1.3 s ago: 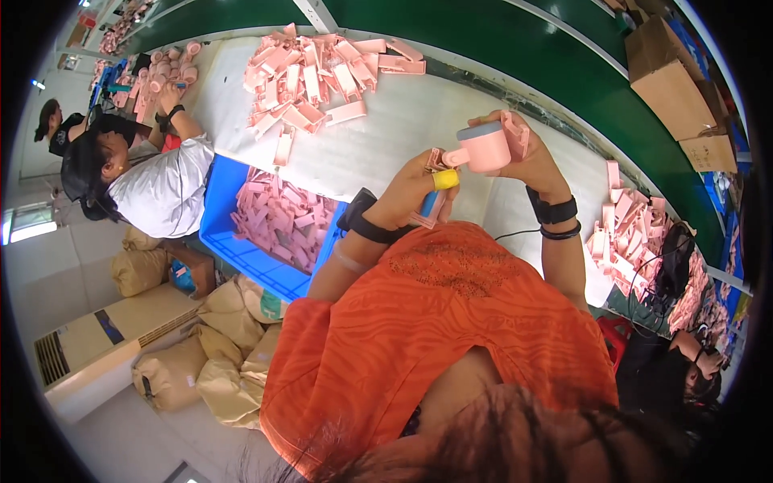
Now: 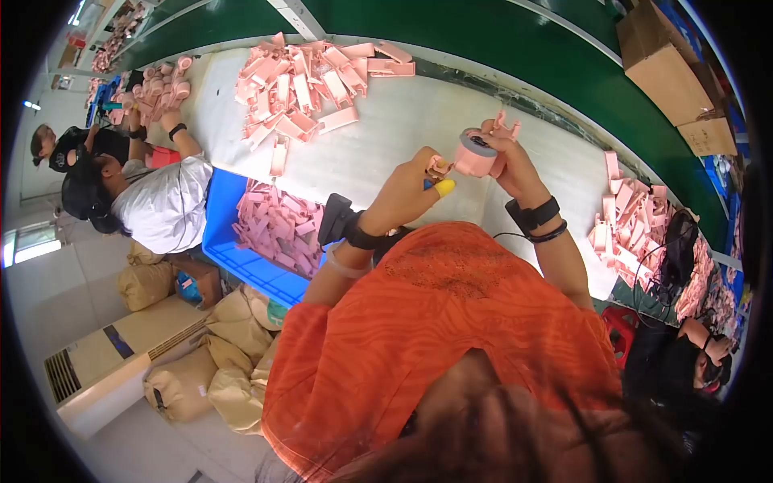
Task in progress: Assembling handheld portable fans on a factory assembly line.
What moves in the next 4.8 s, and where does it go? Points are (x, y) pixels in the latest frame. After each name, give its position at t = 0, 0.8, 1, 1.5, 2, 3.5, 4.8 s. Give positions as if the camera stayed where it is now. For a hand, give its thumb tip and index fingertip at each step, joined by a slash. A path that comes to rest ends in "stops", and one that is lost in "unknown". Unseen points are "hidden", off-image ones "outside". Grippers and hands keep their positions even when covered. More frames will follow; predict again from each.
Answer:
pink handheld fan with open handle: (466, 162) (476, 162) (476, 164) (464, 176) (459, 173) (473, 190) (462, 174)
pink plastic handle cover: (507, 126) (519, 131) (519, 135) (489, 162) (458, 126) (452, 138) (484, 125)
left hand: (447, 183)/(441, 166) (450, 179)/(449, 171) (451, 182)/(451, 174) (448, 186)/(450, 178) (451, 196)/(458, 186) (456, 195)/(459, 191) (456, 200)/(464, 190)
right hand: (489, 137)/(481, 131) (494, 145)/(480, 125) (495, 148)/(482, 128) (475, 173)/(464, 143) (449, 148)/(462, 137) (456, 161)/(477, 157) (488, 172)/(464, 126)

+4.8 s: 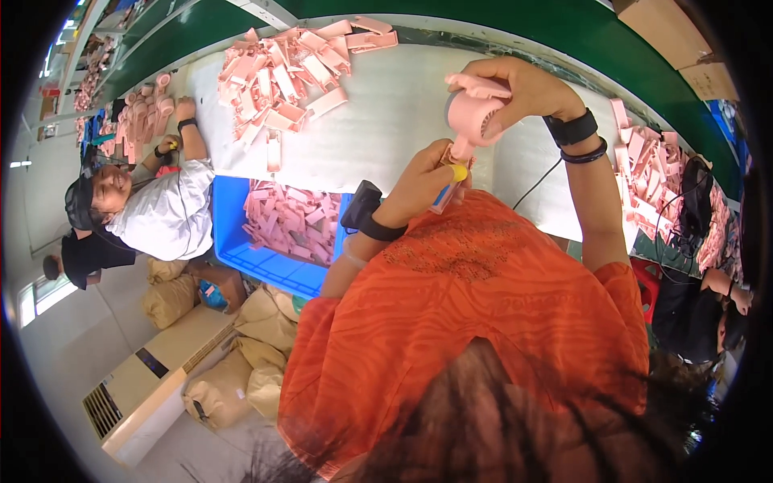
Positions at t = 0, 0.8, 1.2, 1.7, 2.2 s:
pink handheld fan with open handle: (463, 141) (452, 138) (446, 138) (419, 152) (387, 146)
pink plastic handle cover: (478, 86) (449, 86) (439, 89) (406, 100) (402, 92)
left hand: (461, 170)/(469, 158) (453, 160)/(460, 150) (440, 137)/(454, 150) (406, 130)/(428, 132) (366, 130)/(389, 126)
right hand: (490, 137)/(457, 90) (452, 110)/(447, 97) (442, 108)/(448, 111) (403, 114)/(418, 121) (393, 106)/(396, 109)

